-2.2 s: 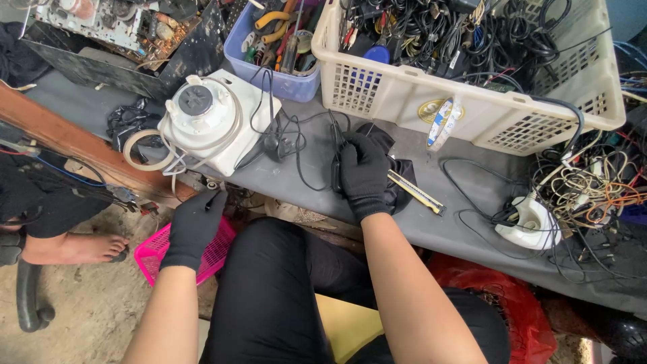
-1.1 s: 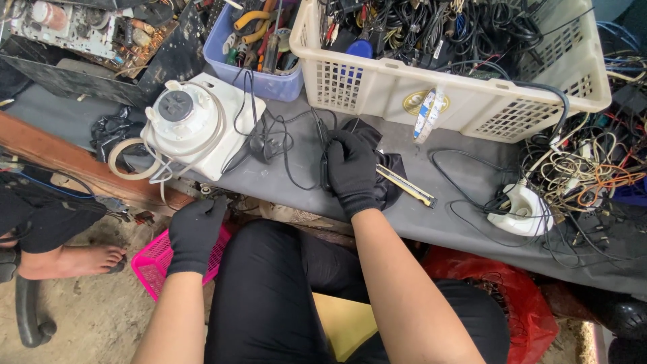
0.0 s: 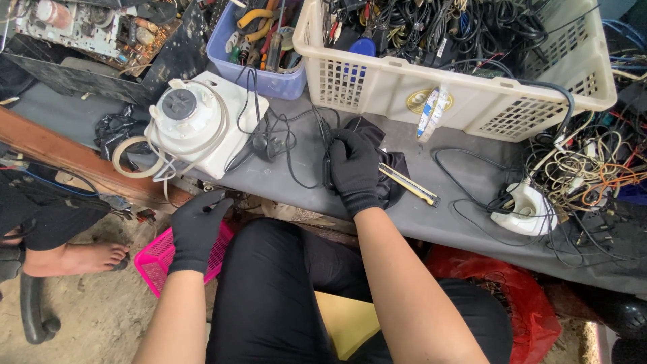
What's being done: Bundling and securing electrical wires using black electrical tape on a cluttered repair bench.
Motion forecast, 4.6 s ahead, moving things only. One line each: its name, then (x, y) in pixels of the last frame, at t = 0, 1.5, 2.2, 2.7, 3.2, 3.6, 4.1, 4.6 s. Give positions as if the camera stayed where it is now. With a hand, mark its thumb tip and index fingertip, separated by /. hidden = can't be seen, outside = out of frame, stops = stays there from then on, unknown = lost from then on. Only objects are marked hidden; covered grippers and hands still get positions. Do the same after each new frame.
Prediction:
left hand: (230, 202)/(219, 190) (228, 194)/(233, 186) (232, 200)/(225, 182) (218, 200)/(211, 188) (229, 208)/(219, 191) (237, 206)/(228, 192) (277, 213)/(276, 179) (327, 160)/(324, 121)
right hand: (337, 141)/(331, 132) (338, 141)/(331, 133) (336, 140)/(330, 134) (334, 142)/(329, 135) (334, 141)/(329, 134) (334, 140)/(334, 125) (323, 137)/(328, 127) (339, 132)/(334, 139)

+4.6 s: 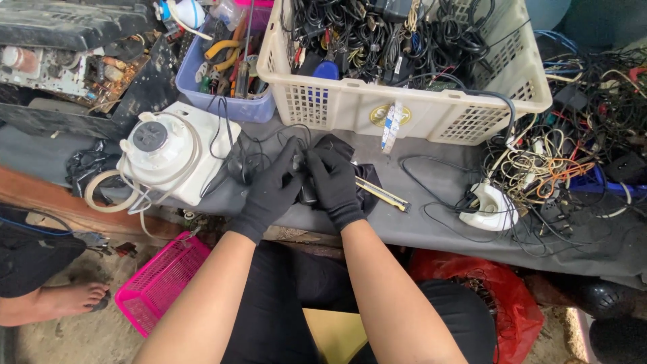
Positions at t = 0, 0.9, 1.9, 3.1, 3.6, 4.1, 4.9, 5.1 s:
left hand: (301, 178)/(294, 141) (299, 174)/(298, 146) (300, 165)/(299, 161) (294, 160)/(290, 158) (291, 156)/(288, 154) (297, 161)/(293, 158) stops
right hand: (309, 151)/(305, 157) (302, 155)/(302, 159) (304, 155)/(298, 161) (305, 165)/(299, 167) (299, 173)/(295, 167) (300, 163)/(297, 163) stops

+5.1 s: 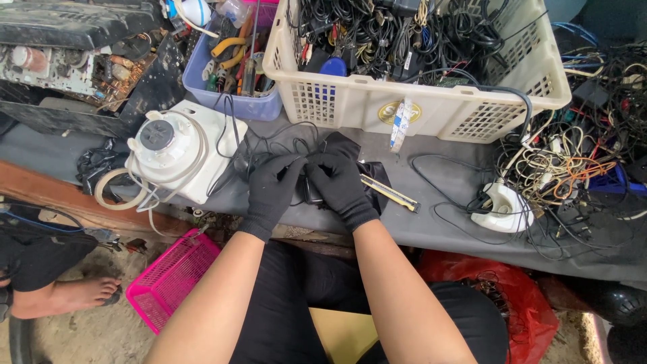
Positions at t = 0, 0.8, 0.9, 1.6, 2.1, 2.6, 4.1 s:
left hand: (306, 158)/(302, 155) (300, 158)/(298, 152) (302, 159)/(298, 153) (308, 166)/(310, 156) (306, 161)/(304, 152) (302, 162)/(285, 136) (192, 244)/(185, 231)

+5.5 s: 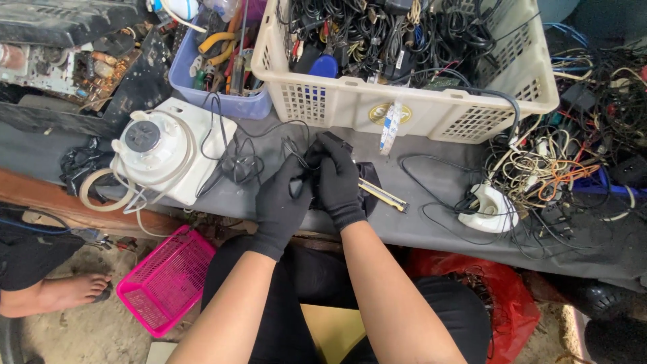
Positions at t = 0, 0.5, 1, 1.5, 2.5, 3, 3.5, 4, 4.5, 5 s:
black power adapter with cord: (308, 174) (282, 177) (298, 166) (305, 169) (370, 182) (366, 189) (389, 193) (376, 194) (380, 201) (346, 197)
left hand: (305, 182)/(297, 151) (263, 162)/(240, 138) (292, 151)/(274, 118) (315, 158)/(299, 115) (342, 155)/(352, 149) (370, 149)/(367, 146) (373, 162)/(370, 191) (372, 188)/(372, 196) (366, 189)/(362, 188) (349, 192)/(342, 182)
right hand: (329, 160)/(321, 136) (323, 157)/(318, 138) (322, 147)/(321, 134) (298, 179)/(314, 152) (382, 200)/(376, 199) (360, 191)/(355, 182) (406, 158)/(393, 173) (376, 169)/(359, 189) (415, 160)/(399, 170) (332, 183)/(338, 206)

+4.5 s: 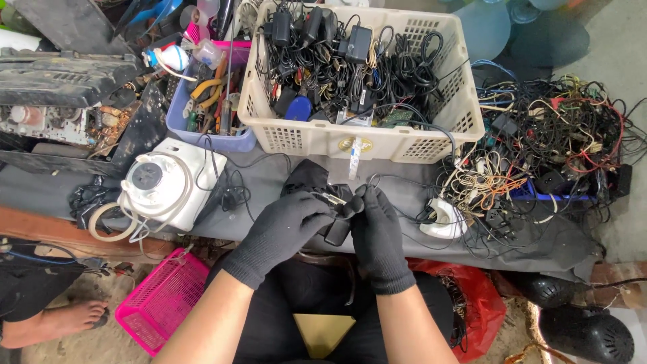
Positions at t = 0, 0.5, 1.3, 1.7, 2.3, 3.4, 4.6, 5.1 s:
black power adapter with cord: (343, 220) (317, 218) (321, 211) (322, 213) (322, 216) (312, 211) (313, 215) (317, 218)
left hand: (330, 212)/(329, 211) (318, 215)/(313, 206) (317, 193)/(320, 188) (318, 193)/(324, 190) (319, 197)/(324, 194) (310, 214)/(309, 211) (309, 189)/(313, 183) (318, 190)/(330, 192)
right hand: (367, 187)/(357, 195) (304, 208)/(311, 226) (321, 197)/(320, 191) (327, 203)/(323, 200) (320, 202)/(316, 195) (309, 207)/(307, 214) (314, 210)/(312, 211) (320, 204)/(322, 207)

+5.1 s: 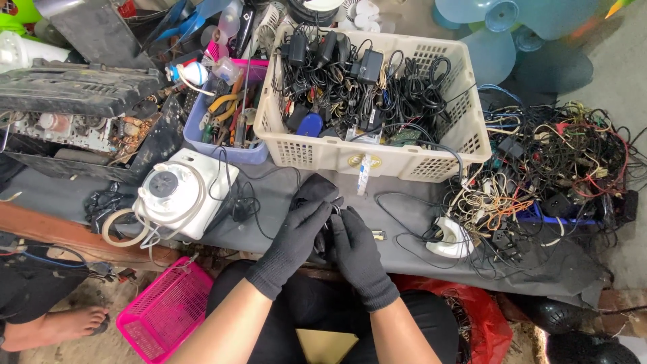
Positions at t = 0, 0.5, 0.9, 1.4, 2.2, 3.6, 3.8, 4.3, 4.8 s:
black power adapter with cord: (327, 231) (328, 232) (336, 241) (343, 238) (354, 231) (339, 258) (346, 263) (350, 255) (333, 233)
left hand: (329, 203)/(340, 205) (329, 210)/(338, 212) (330, 222)/(333, 219) (331, 226)/(339, 235) (329, 214)/(331, 214) (336, 221)/(337, 197) (346, 222)/(353, 221) (343, 207)/(345, 213) (333, 200)/(333, 200)
right hand: (329, 217)/(330, 220) (324, 220)/(315, 224) (359, 206)/(348, 222) (380, 205)/(373, 223) (360, 201)/(353, 220) (335, 212)/(321, 219) (337, 221)/(330, 226) (336, 218)/(329, 220) (342, 228)/(340, 196)

